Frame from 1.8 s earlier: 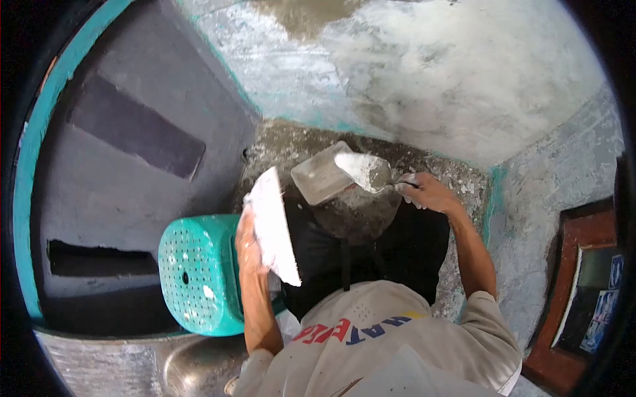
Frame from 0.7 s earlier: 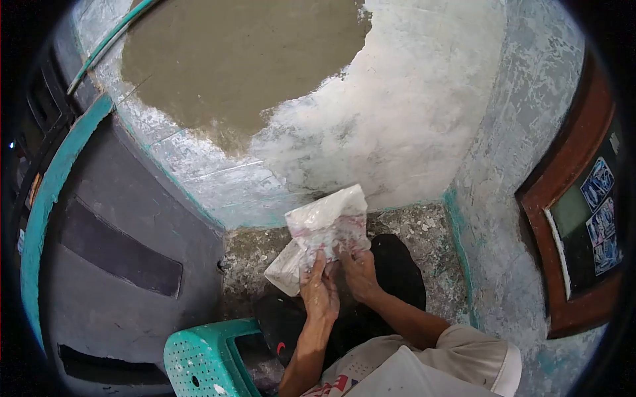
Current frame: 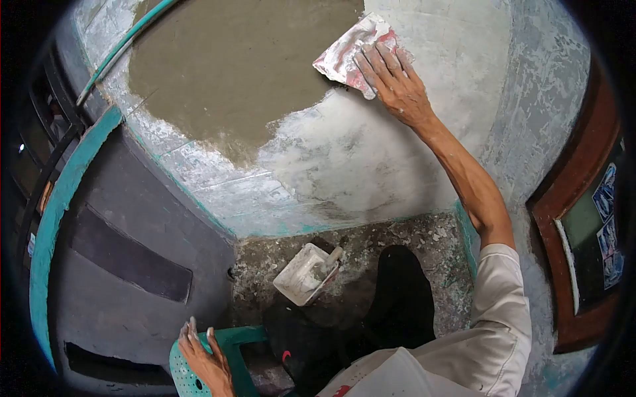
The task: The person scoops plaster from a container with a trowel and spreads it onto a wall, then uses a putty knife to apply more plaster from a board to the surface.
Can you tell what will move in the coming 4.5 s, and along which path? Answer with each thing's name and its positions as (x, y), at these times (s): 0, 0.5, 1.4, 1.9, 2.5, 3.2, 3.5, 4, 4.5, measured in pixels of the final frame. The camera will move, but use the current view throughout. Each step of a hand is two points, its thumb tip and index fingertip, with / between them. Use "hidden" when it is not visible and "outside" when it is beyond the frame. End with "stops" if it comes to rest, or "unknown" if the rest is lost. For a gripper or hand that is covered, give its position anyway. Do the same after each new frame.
white and red plaster spreader board: (360, 56) (350, 74) (374, 58) (378, 130) (377, 119) (377, 100) (389, 73) (373, 75) (364, 13)
left hand: (206, 334)/(190, 323) (209, 333)/(193, 320) (236, 307)/(226, 286) (240, 308)/(230, 288) stops
right hand: (378, 79)/(361, 58) (364, 99)/(352, 78) (380, 84)/(371, 60) (391, 152)/(377, 132) (388, 139)/(375, 120) (389, 123)/(376, 103) (408, 96)/(394, 75) (387, 98)/(370, 76) (383, 38)/(362, 11)

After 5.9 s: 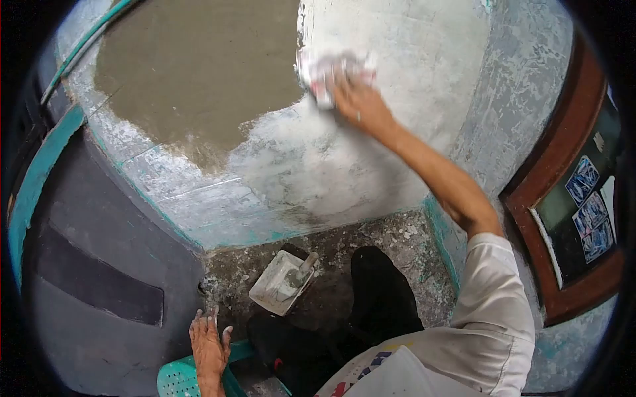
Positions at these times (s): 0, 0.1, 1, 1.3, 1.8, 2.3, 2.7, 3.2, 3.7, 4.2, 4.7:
white and red plaster spreader board: (339, 76) (350, 130) (365, 120) outside (418, 92) (347, 44) (374, 71) (352, 65) outside (369, 134) outside
right hand: (348, 100)/(331, 78) (365, 148)/(347, 127) (386, 136)/(364, 120) (350, 8)/outside (432, 106)/(412, 89) (356, 66)/(335, 46) (398, 92)/(373, 72) (357, 89)/(343, 67) outside (383, 150)/(367, 134) (363, 7)/outside

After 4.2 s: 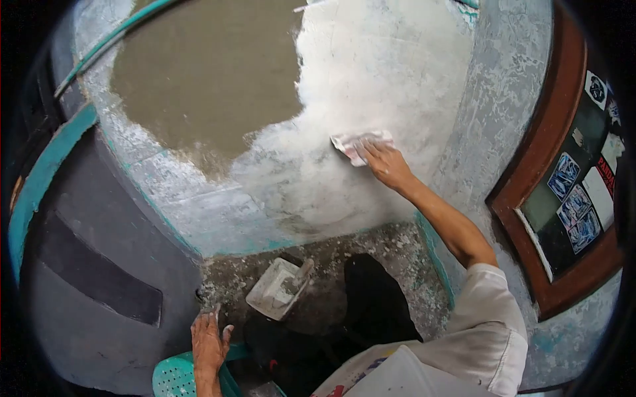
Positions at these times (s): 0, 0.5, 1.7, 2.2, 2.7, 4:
white and red plaster spreader board: (361, 145) (344, 14) (373, 81) outside (355, 67) outside
right hand: (373, 159)/(359, 145) (356, 31)/(348, 15) (388, 96)/(371, 76) (367, 7)/outside (369, 86)/(351, 66) (370, 10)/outside

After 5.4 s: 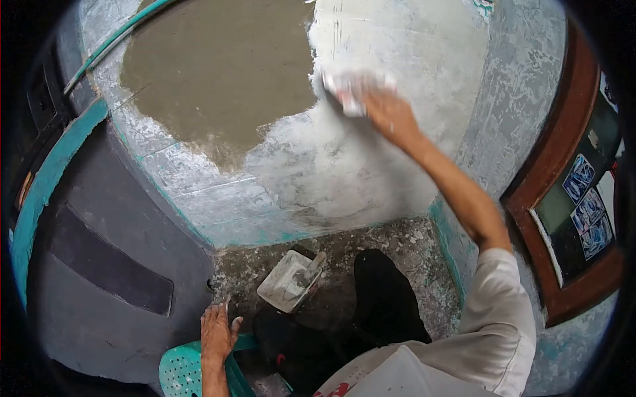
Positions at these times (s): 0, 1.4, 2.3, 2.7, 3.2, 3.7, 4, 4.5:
white and red plaster spreader board: (358, 90) (354, 98) (367, 156) outside (379, 144) (362, 64) (390, 115) (397, 93)
right hand: (374, 108)/(357, 91) (362, 119)/(350, 99) (376, 174)/(360, 160) (393, 13)/outside (391, 161)/(376, 148) (367, 86)/(358, 70) (403, 135)/(391, 119) (408, 112)/(395, 94)

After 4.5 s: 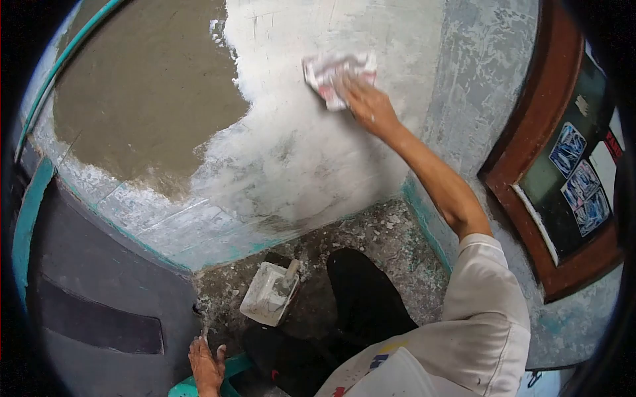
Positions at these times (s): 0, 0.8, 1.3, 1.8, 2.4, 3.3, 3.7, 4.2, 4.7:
white and red plaster spreader board: (339, 78) (246, 28) (378, 26) (428, 13) (392, 23) (430, 7) (393, 15) (283, 95) (288, 4)
right hand: (356, 98)/(336, 81) (261, 53)/(260, 32) (378, 52)/(377, 33) (425, 18)/(430, 24) (392, 41)/(392, 26) (425, 11)/(433, 22) (395, 33)/(395, 17) (297, 114)/(273, 101) (302, 13)/outside

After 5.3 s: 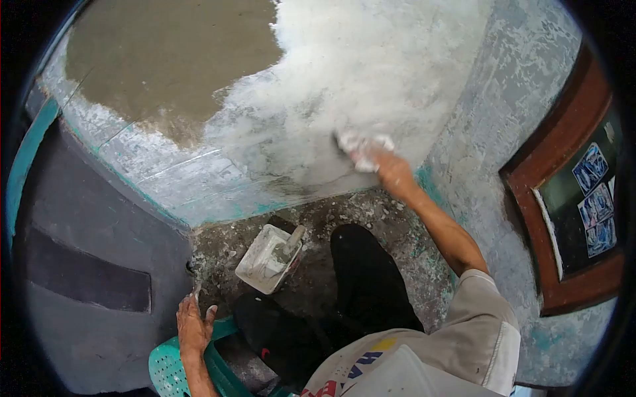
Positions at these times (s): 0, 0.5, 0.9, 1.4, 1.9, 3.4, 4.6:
white and red plaster spreader board: (364, 148) (315, 120) (377, 63) outside outside (238, 37) (383, 19)
right hand: (378, 163)/(369, 148) (332, 129)/(333, 111) (373, 84)/(373, 67) outside outside (256, 51)/(233, 30) (398, 41)/(382, 18)

